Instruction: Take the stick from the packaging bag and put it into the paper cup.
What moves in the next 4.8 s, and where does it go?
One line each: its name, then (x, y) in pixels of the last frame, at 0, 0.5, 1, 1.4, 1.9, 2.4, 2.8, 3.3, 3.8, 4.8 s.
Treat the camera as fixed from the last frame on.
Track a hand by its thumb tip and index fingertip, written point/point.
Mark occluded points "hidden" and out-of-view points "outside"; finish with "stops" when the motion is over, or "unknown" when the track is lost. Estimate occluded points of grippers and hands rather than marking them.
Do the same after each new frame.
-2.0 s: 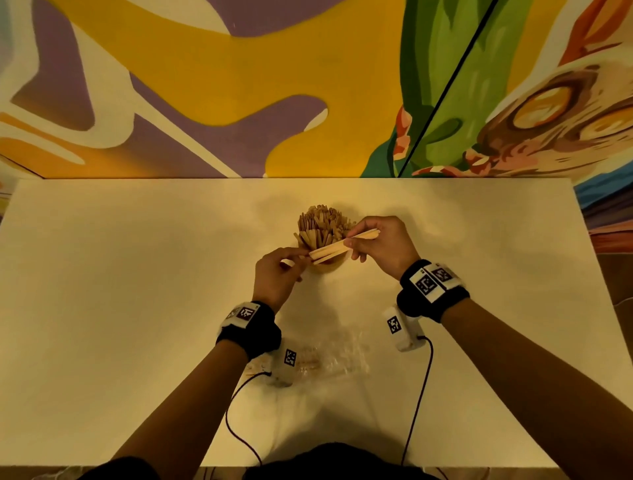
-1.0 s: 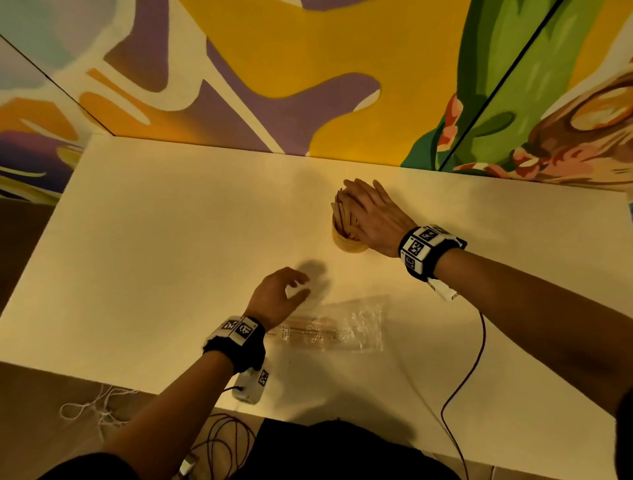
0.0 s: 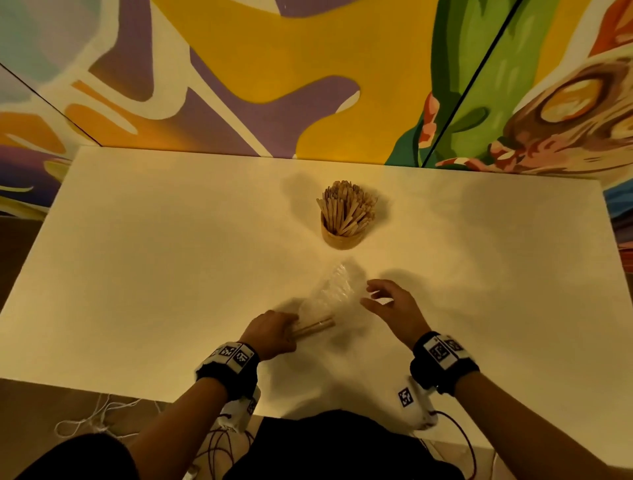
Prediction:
clear plastic packaging bag: (321, 302) (323, 307) (326, 315) (331, 326) (328, 322) (330, 317) (323, 313) (332, 304) (331, 305) (294, 300)
bundle of wooden sticks: (309, 329) (309, 313) (314, 321) (319, 318) (318, 327) (324, 320) (326, 309) (333, 306) (336, 308) (409, 305)
left hand: (293, 342)/(297, 321) (302, 336)/(293, 330) (303, 344)/(297, 348) (304, 340)/(307, 331) (303, 347)/(299, 356) (316, 322)/(321, 308) (284, 293)/(293, 294) (304, 285)/(316, 281) (300, 285)/(306, 273) (237, 307)/(236, 296)
right hand: (362, 301)/(365, 288) (363, 285)/(366, 293) (355, 301)/(345, 287) (345, 305)/(348, 323) (348, 300)/(347, 315) (350, 304)/(345, 310) (352, 295)/(346, 299) (356, 291)/(353, 305) (362, 284)/(359, 309) (429, 292)/(426, 305)

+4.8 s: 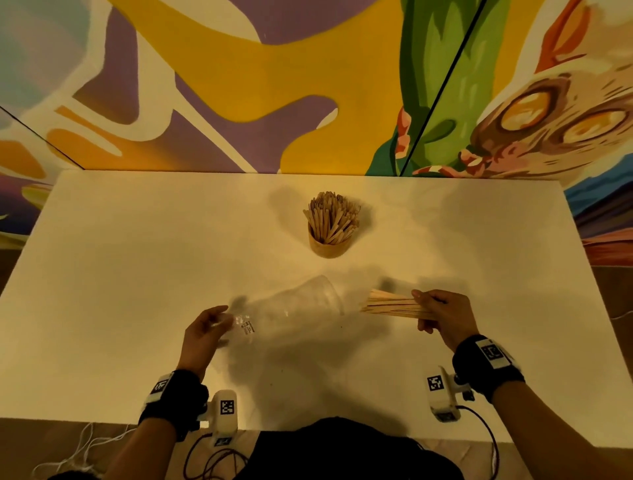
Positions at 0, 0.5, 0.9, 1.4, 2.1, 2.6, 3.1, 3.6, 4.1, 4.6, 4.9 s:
clear plastic packaging bag: (287, 309) (299, 302) (299, 302) (299, 302) (299, 302) (299, 302) (299, 302) (299, 302) (299, 302) (299, 302) (284, 328)
bundle of wooden sticks: (398, 306) (341, 342) (337, 322) (341, 304) (328, 267) (339, 221) (322, 229) hidden hidden hidden hidden
left hand: (230, 320)/(228, 309) (334, 368)/(326, 320) (334, 337)/(332, 325) (340, 313)/(345, 300) (307, 245)/(317, 264) (303, 232)/(313, 235) (320, 242)/(315, 237) (321, 244)/(297, 211) (289, 260)/(282, 249) (200, 347)/(223, 360) (234, 344)/(241, 351)
right hand: (416, 292)/(414, 305) (350, 320)/(355, 333) (339, 306)/(340, 316) (353, 285)/(341, 299) (326, 247)/(332, 255) (344, 202)/(354, 208) (311, 216)/(319, 219) (297, 223)/(294, 193) (298, 214)/(299, 181) (346, 285)/(346, 282) (330, 295)/(337, 308)

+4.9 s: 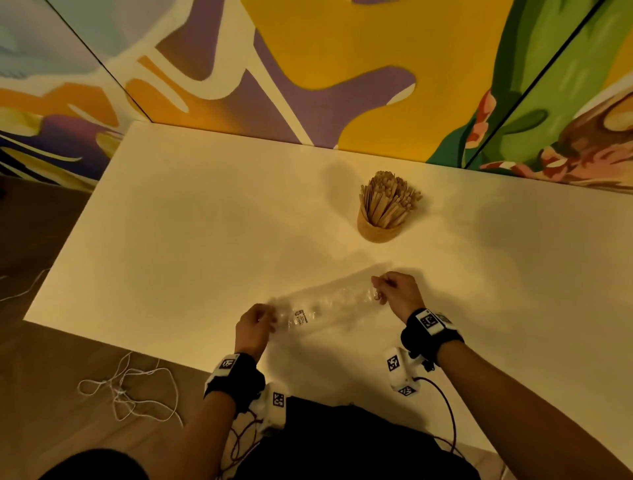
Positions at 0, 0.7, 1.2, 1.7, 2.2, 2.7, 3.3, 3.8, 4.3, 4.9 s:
clear plastic packaging bag: (329, 301) (360, 318) (377, 364) (414, 396) (389, 425) (386, 396) (363, 310) (291, 239) (298, 219) (300, 204)
left hand: (271, 309)/(276, 316) (280, 285)/(278, 278) (285, 301)/(280, 286) (387, 364)/(396, 361) (366, 342)/(368, 341) (351, 314)/(353, 303) (345, 312)/(320, 268) (280, 248)/(263, 224) (288, 243)/(303, 211) (293, 215)/(301, 193)
right hand: (372, 279)/(377, 293) (432, 275)/(423, 271) (423, 285)/(413, 283) (416, 281)/(413, 259) (386, 351)/(384, 331) (383, 344)/(379, 333) (371, 324)/(372, 323) (403, 339)/(411, 310) (397, 340)/(407, 305) (398, 337)/(408, 299)

